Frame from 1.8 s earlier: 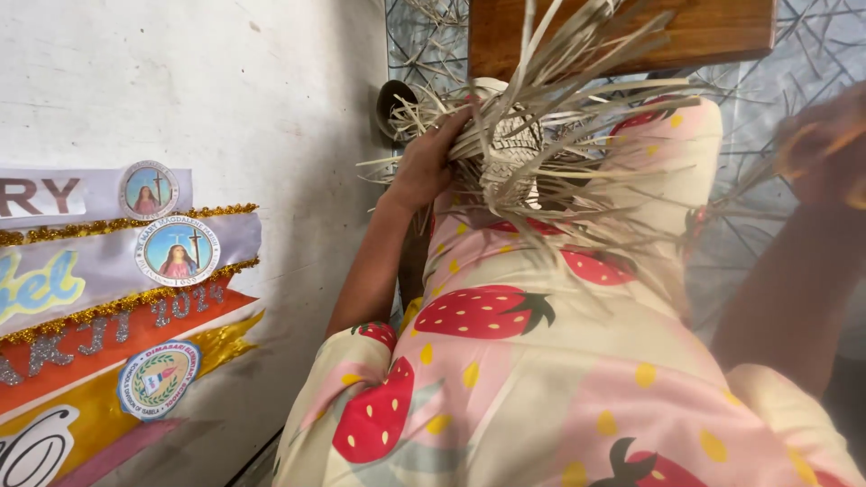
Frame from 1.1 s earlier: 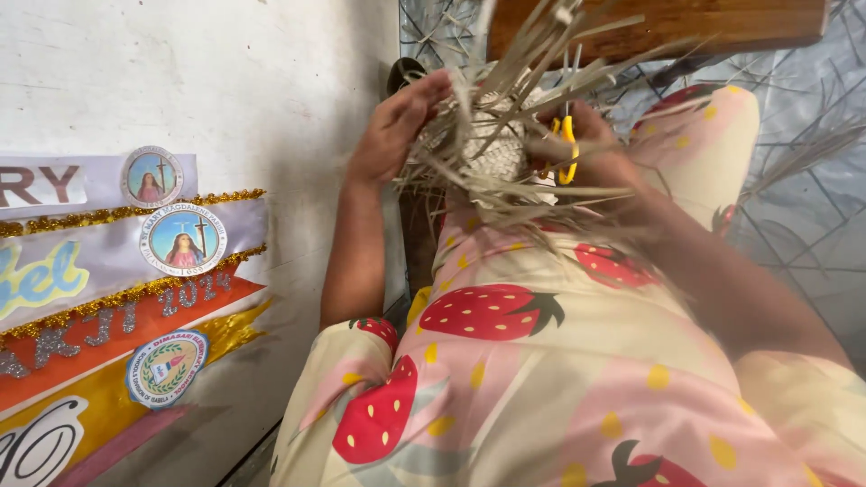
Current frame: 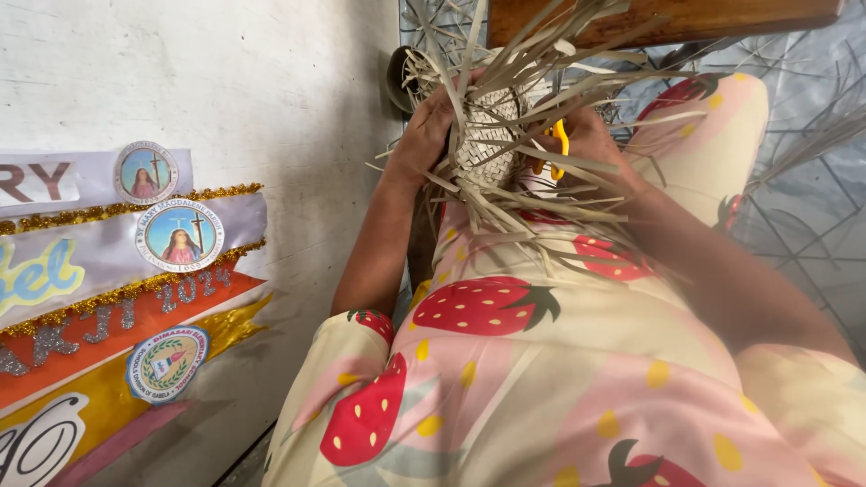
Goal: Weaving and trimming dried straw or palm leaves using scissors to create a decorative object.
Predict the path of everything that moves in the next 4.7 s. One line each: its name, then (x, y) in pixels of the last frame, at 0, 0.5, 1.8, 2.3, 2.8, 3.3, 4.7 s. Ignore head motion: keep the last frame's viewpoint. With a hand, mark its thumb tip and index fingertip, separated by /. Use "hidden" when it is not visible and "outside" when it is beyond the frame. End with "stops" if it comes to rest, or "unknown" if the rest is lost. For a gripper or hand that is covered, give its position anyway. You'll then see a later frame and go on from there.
yellow-handled scissors: (558, 130) (560, 121) (630, 97) (724, 7) (530, 72) outside outside
woven palm-leaf piece with loose ends: (487, 138) (489, 135) (524, 155) (531, 141) (526, 142) (546, 122) (524, 139)
left hand: (456, 92)/(483, 69) (450, 92)/(478, 75) (546, 159)/(536, 87) (514, 104)/(537, 86) (536, 46)/(541, 30) (586, 178)/(591, 124) (532, 153)/(554, 147)
right hand: (533, 142)/(535, 134) (538, 139)/(545, 122) (616, 104)/(605, 92) (648, 32)/outside (538, 96)/(539, 52) outside (601, 183)/(577, 117)

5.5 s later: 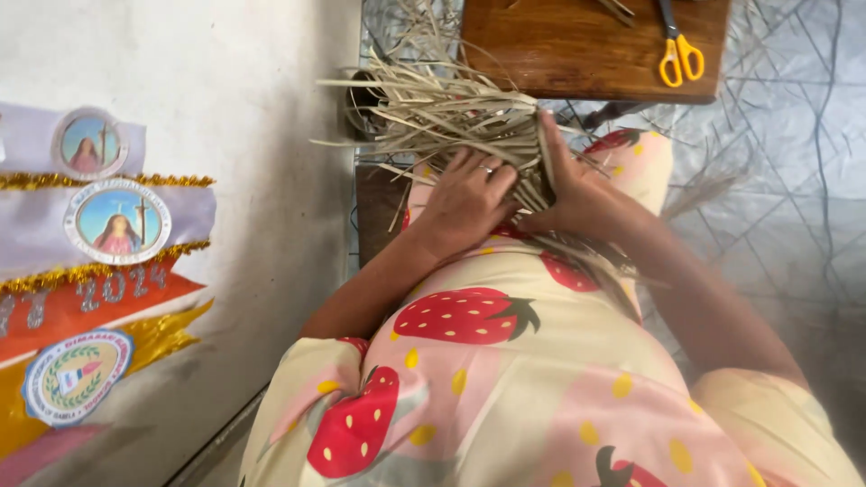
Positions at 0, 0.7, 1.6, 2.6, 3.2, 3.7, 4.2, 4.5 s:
woven palm-leaf piece with loose ends: (514, 156) (716, 40) (613, 152) (572, 133) (559, 134) (544, 152) (552, 161) (534, 162)
left hand: (523, 202)/(513, 177) (542, 91)/(538, 104) (624, 76)/(627, 58) (507, 178)/(487, 130) (485, 201)/(506, 194) (575, 63)/(623, 56) (581, 114)/(560, 129) (565, 119)/(544, 124)
right hand: (520, 232)/(540, 112) (724, 135)/(834, 19) (655, 220)/(704, 137) (583, 204)/(621, 141) (566, 192)/(594, 157) (546, 214)/(563, 208) (599, 127)/(603, 95) (559, 148)/(579, 108)

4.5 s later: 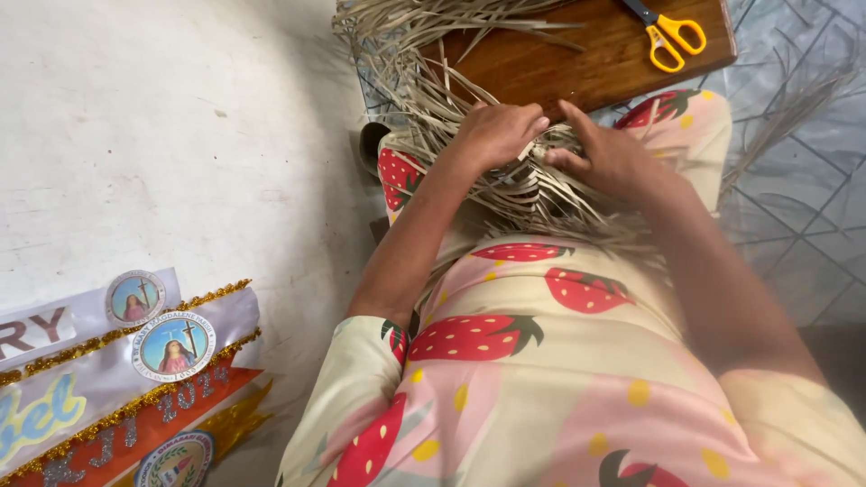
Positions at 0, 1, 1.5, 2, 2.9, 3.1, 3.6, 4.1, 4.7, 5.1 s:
woven palm-leaf piece with loose ends: (530, 173) (544, 172) (560, 144) (560, 144) (555, 152) (554, 150) (567, 154) (582, 163) (582, 155) (584, 153)
left hand: (546, 121)/(529, 132) (428, 112)/(394, 59) (403, 138)/(398, 113) (494, 204)/(529, 194) (541, 159)/(541, 152) (549, 168)/(537, 167) (559, 182)/(563, 185) (579, 197)/(579, 195) (569, 201)/(557, 217) (552, 196)/(547, 201)
right hand: (543, 157)/(561, 102) (589, 154)/(589, 134) (628, 124)/(632, 83) (602, 159)/(595, 157) (559, 196)/(563, 183) (556, 206)/(561, 191) (567, 200)/(574, 194) (598, 197)/(601, 194) (589, 80)/(577, 85) (605, 177)/(603, 121)

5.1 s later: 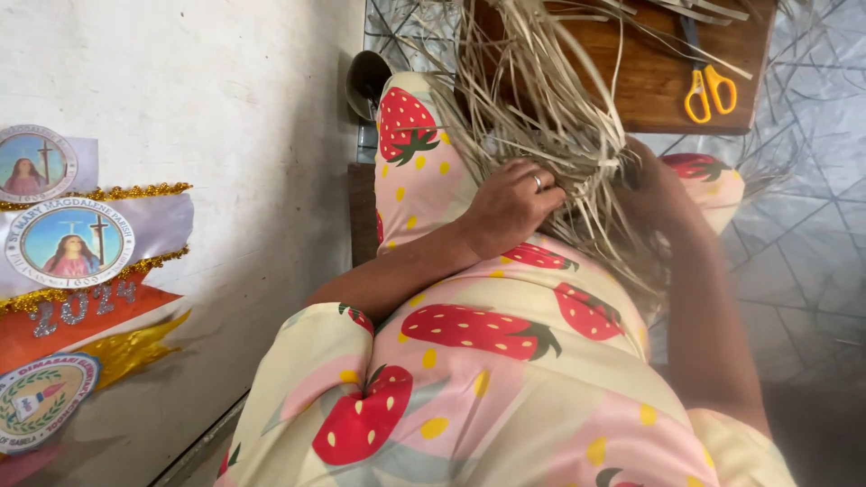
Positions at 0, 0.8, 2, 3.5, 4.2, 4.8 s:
yellow-handled scissors: (702, 73) (702, 73) (702, 73) (710, 63) (709, 69) (691, 103)
woven palm-leaf piece with loose ends: (589, 165) (623, 152) (572, 164) stops
dried palm-leaf strip: hidden hidden hidden hidden outside (764, 10)
left hand: (560, 198)/(553, 201) (604, 207)/(607, 205) (545, 187)/(540, 188) outside outside (703, 69)/(711, 62)
right hand: (604, 196)/(620, 141) (595, 172)/(628, 121) (650, 227)/(648, 203) (694, 109)/(702, 100) (693, 99)/(701, 97) (692, 121)/(697, 97)

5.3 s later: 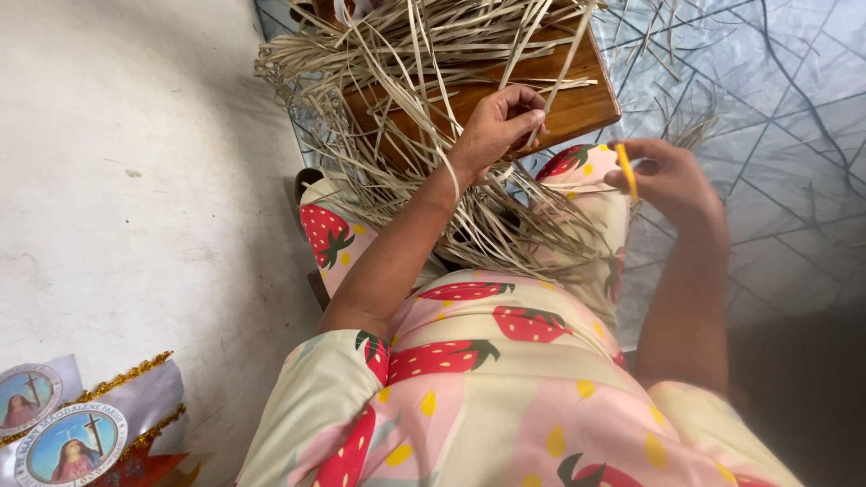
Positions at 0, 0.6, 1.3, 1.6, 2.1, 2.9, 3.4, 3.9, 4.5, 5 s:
yellow-handled scissors: (624, 165) (595, 151) (594, 169) (590, 176) (594, 180) (691, 166) (651, 167) (607, 170) (600, 144) (606, 150)
dried palm-leaf strip: (568, 61) (599, 105) (609, 100) (602, 104) (583, 156) hidden hidden hidden hidden hidden
dried palm-leaf strip: hidden hidden hidden hidden hidden hidden hidden (536, 51) (613, 76) (619, 92)
left hand: (543, 116)/(545, 111) (566, 150)/(571, 144) (598, 132)/(610, 85) (582, 139)/(632, 79) (595, 145)/(596, 152) (525, 8)/outside (525, 46)/(517, 52) (511, 54)/(510, 59) (586, 89)/(584, 89) (607, 99)/(598, 107)
right hand: (605, 178)/(611, 150) (575, 171)/(578, 150) (569, 185)/(577, 167) (568, 197)/(568, 179) (586, 211)/(570, 182) (692, 167)/(677, 162) (629, 175)/(628, 171) (581, 190)/(582, 175) (570, 160)/(585, 128) (573, 164)/(589, 136)

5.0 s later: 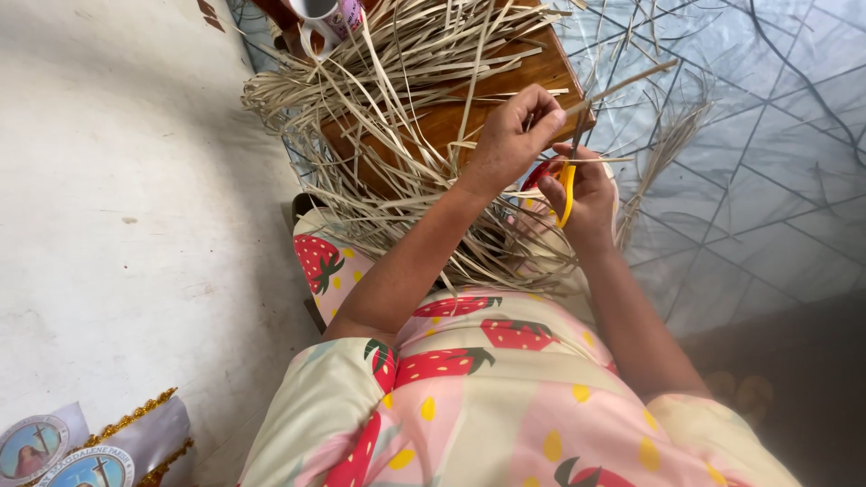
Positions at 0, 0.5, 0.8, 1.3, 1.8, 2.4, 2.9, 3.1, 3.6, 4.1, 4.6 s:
yellow-handled scissors: (570, 165) (578, 188) (625, 170) (597, 81) (605, 109) (557, 175) (597, 106) (593, 105) (580, 119) (579, 133) (538, 176)
dried palm-leaf strip: (575, 108) (597, 145) (587, 166) (540, 103) (562, 116) (546, 166) (537, 118) (533, 127) (526, 139) (534, 141) (525, 123)
left hand: (564, 115)/(556, 125) (586, 150)/(586, 155) (586, 178)/(583, 184) (579, 228)/(572, 234) (556, 137)/(553, 118) (552, 141)/(556, 148) (559, 187)/(550, 198) (560, 204)/(552, 206) (535, 177)/(533, 160) (526, 143)/(530, 147) (517, 135)/(525, 148)
right hand: (542, 180)/(558, 149) (542, 197)/(568, 172) (605, 162)/(615, 159) (563, 79)/(590, 72) (559, 117)/(595, 107) (519, 189)/(540, 164) (567, 105)/(589, 100) (561, 120)/(582, 99) (544, 135)/(570, 113) (541, 152)/(559, 128) (510, 192)/(525, 165)

